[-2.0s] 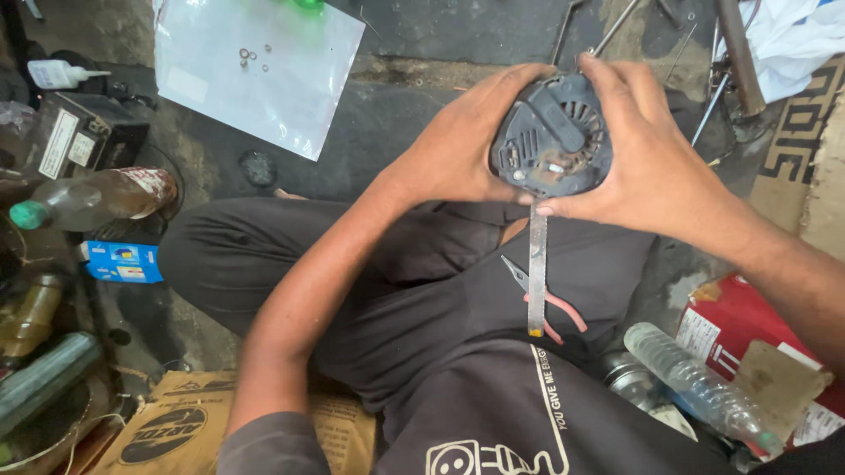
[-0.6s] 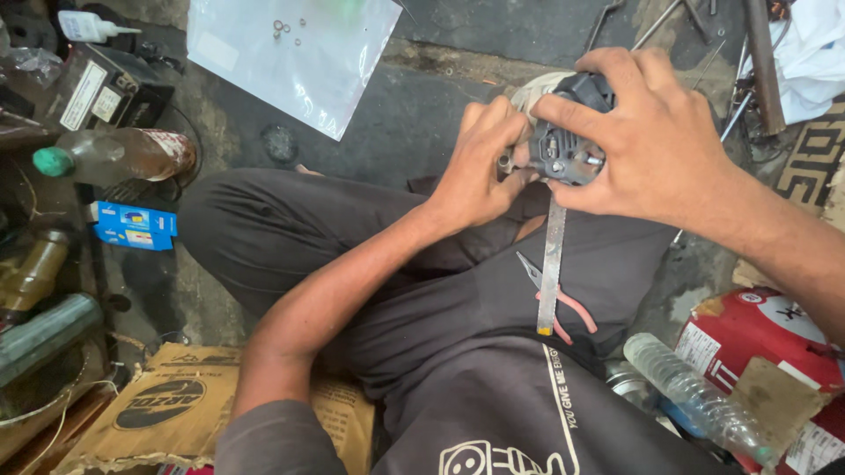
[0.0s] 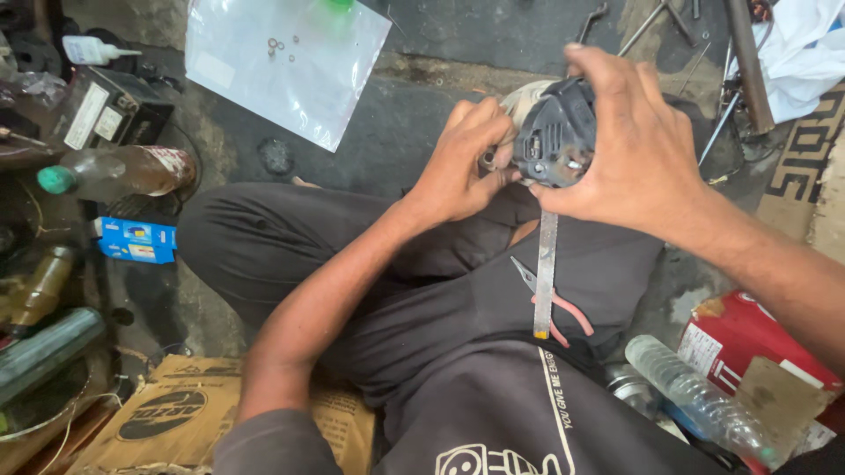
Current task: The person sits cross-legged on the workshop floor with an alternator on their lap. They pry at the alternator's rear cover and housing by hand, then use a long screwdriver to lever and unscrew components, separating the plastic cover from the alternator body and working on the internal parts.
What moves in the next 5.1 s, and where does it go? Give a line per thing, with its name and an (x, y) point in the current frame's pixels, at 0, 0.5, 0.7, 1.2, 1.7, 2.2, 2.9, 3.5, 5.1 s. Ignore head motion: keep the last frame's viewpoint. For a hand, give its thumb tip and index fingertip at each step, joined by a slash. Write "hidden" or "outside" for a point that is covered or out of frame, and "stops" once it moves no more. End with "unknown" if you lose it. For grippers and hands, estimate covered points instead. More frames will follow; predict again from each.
alternator with black plastic cover: (548, 132) (548, 135) (544, 147) (551, 137) (585, 130) (589, 111) (579, 109) (582, 110) (567, 125)
long red-handled screwdriver: (716, 135) (716, 135) hidden hidden hidden hidden hidden hidden (802, 267)
left hand: (515, 175)/(501, 149) (517, 186)/(508, 165) (535, 265)/(538, 224) (561, 199)/(520, 76) (598, 174)/(539, 45) (610, 130)/(523, 51) (607, 129)/(528, 59) (605, 143)/(529, 57) (578, 77)/(571, 61)
right hand: (542, 185)/(578, 55) (534, 192)/(593, 51) (528, 236)/(570, 107) (551, 205)/(532, 105) (599, 153)/(622, 64) (625, 94)/(641, 68) (624, 86)/(634, 61) (637, 91)/(666, 65) (824, 347)/(831, 315)

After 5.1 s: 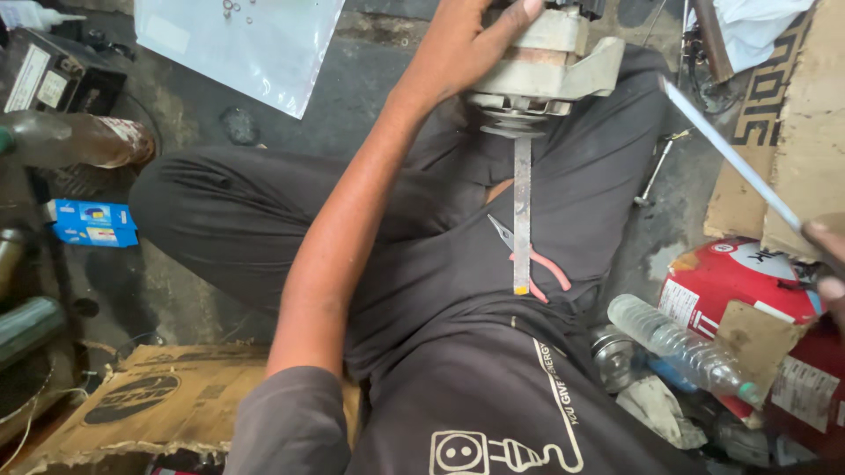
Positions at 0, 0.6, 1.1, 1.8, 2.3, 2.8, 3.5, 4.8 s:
alternator with black plastic cover: (531, 59) (535, 49) (534, 51) (538, 43) stops
long red-handled screwdriver: (766, 194) (644, 135) (602, 146) (557, 158) (591, 181) (619, 170) (754, 84) (650, 130)
left hand: (536, 3)/outside outside outside (549, 51)/outside (543, 60)/outside (541, 60)/outside (542, 61)/outside (546, 52)/outside
right hand: (791, 265)/(795, 234) (679, 223)/(669, 170) (611, 245)/(616, 184) (550, 212)/(562, 168) (605, 222)/(598, 168) (625, 219)/(622, 171) (792, 114)/(786, 93) (671, 163)/(669, 143)

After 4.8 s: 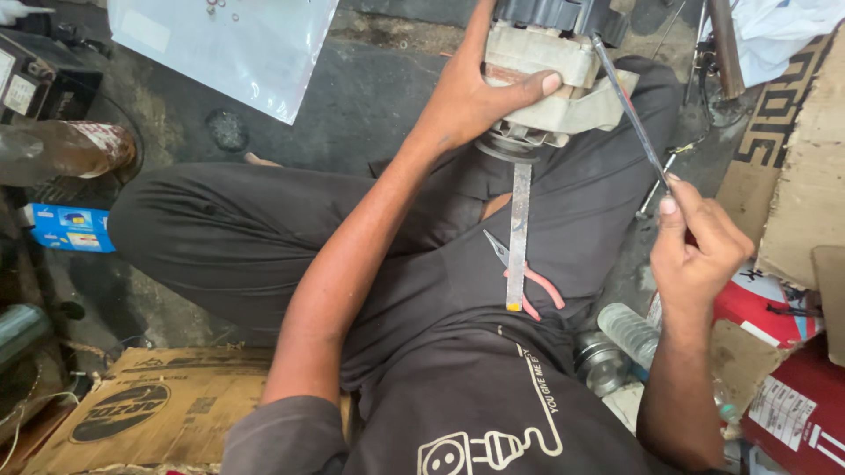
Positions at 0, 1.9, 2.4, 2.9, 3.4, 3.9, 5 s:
alternator with black plastic cover: (544, 69) hidden (550, 73) (546, 71) (538, 87) (564, 71) (542, 77)
long red-handled screwdriver: (656, 165) (651, 130) (630, 153) (618, 156) (616, 203) (614, 255) (550, 239)
right hand: (674, 200)/(675, 181) (654, 155)/(653, 142) (631, 175)/(620, 168) (622, 184)/(605, 181) (610, 232)/(598, 228) (571, 298)/(595, 238) (519, 263)/(555, 212)

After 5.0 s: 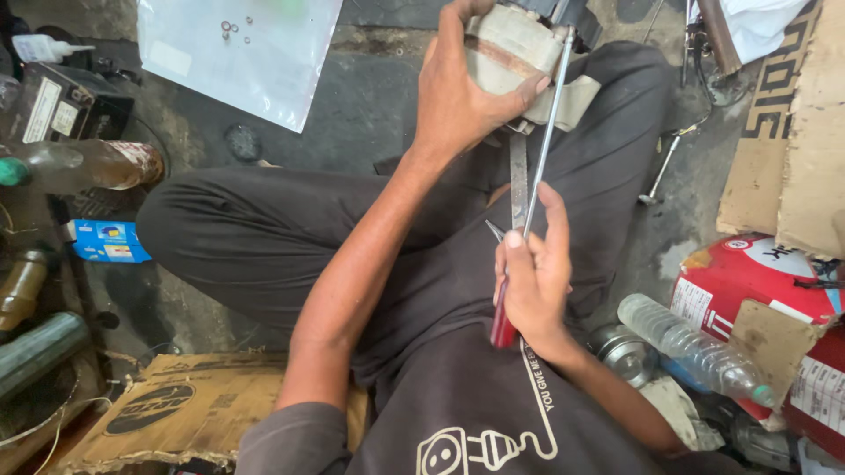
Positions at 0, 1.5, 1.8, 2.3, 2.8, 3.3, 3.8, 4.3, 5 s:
alternator with black plastic cover: (522, 55) (533, 61) (525, 66) (524, 58) (517, 65) (513, 65) (523, 65) (520, 63) (505, 76)
long red-handled screwdriver: (535, 195) (668, 157) stops
left hand: (536, 83)/(480, 5) (556, 58)/(481, 3) (542, 91)/(484, 5) (534, 133)/(485, 13) (525, 134)/outside (516, 136)/outside (517, 135)/outside (506, 138)/outside (488, 144)/(492, 18)
right hand: (515, 234)/(546, 182) (678, 160)/(696, 141) (621, 49)/(570, 45) (602, 15)/(581, 9) outside/(557, 4) (536, 3)/(569, 7) (590, 28)/(584, 39) (563, 40)/(574, 47) (456, 43)/(474, 22)

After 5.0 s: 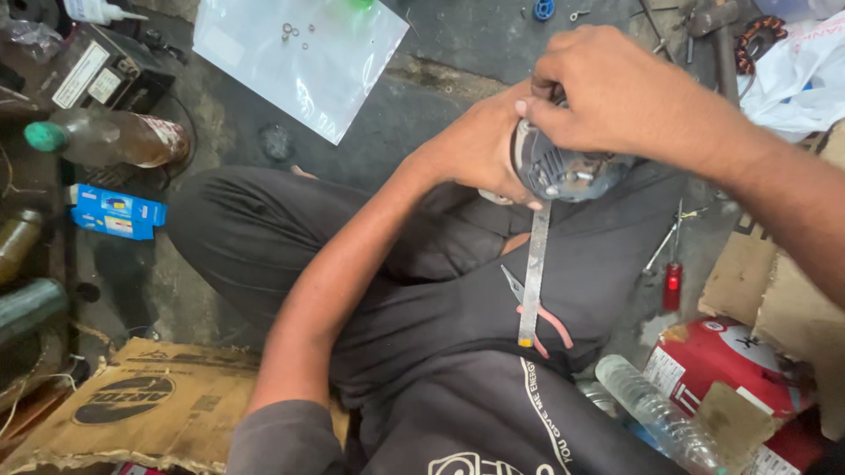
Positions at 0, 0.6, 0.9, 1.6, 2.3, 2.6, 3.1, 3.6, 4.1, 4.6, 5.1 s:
alternator with black plastic cover: (565, 152) (568, 155) (567, 154) (575, 147) (586, 149) (584, 145) (584, 161) (581, 148) (589, 161) stops
left hand: (533, 207)/(562, 95) (523, 201)/(561, 116) (515, 181)/(552, 105) (533, 196)/(554, 106) (531, 199)/(540, 127) (531, 195)/(555, 114) (525, 201)/(550, 129) (531, 197)/(563, 109) (585, 167)/(541, 127) (616, 152)/(557, 124) (578, 100)/(560, 87)
right hand: (530, 114)/(548, 97) (525, 133)/(529, 112) (521, 137)/(529, 117) (529, 114)/(546, 103) (531, 113)/(559, 106) (538, 114)/(545, 102) (532, 113)/(554, 113) (587, 68)/(579, 56) (601, 91)/(603, 124) (610, 87)/(600, 112) (626, 97)/(614, 103)

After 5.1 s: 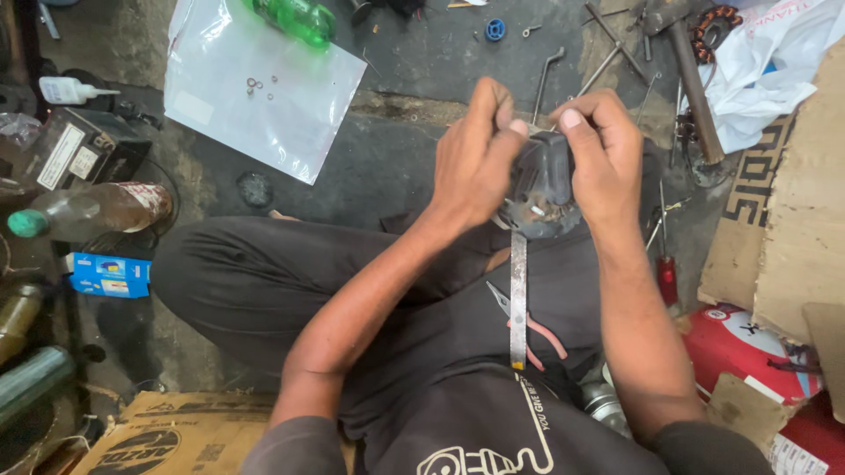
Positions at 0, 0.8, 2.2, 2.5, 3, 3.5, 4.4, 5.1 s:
alternator with black plastic cover: (544, 182) (522, 179) (506, 184) (516, 185) (529, 180) (538, 180) (538, 156) (571, 165)
left hand: (518, 129)/(501, 118) (496, 120)/(475, 116) (507, 197)/(468, 97) (513, 229)/(469, 91) (510, 231)/(485, 81) (517, 238)/(514, 102) (477, 173)/(471, 31) (585, 215)/(542, 120)
right hand: (570, 117)/(561, 122) (526, 230)/(511, 129) (487, 222)/(480, 134) (488, 198)/(487, 123) (509, 141)/(503, 130) (534, 118)/(543, 118) (592, 115)/(598, 132) (579, 221)/(644, 147)

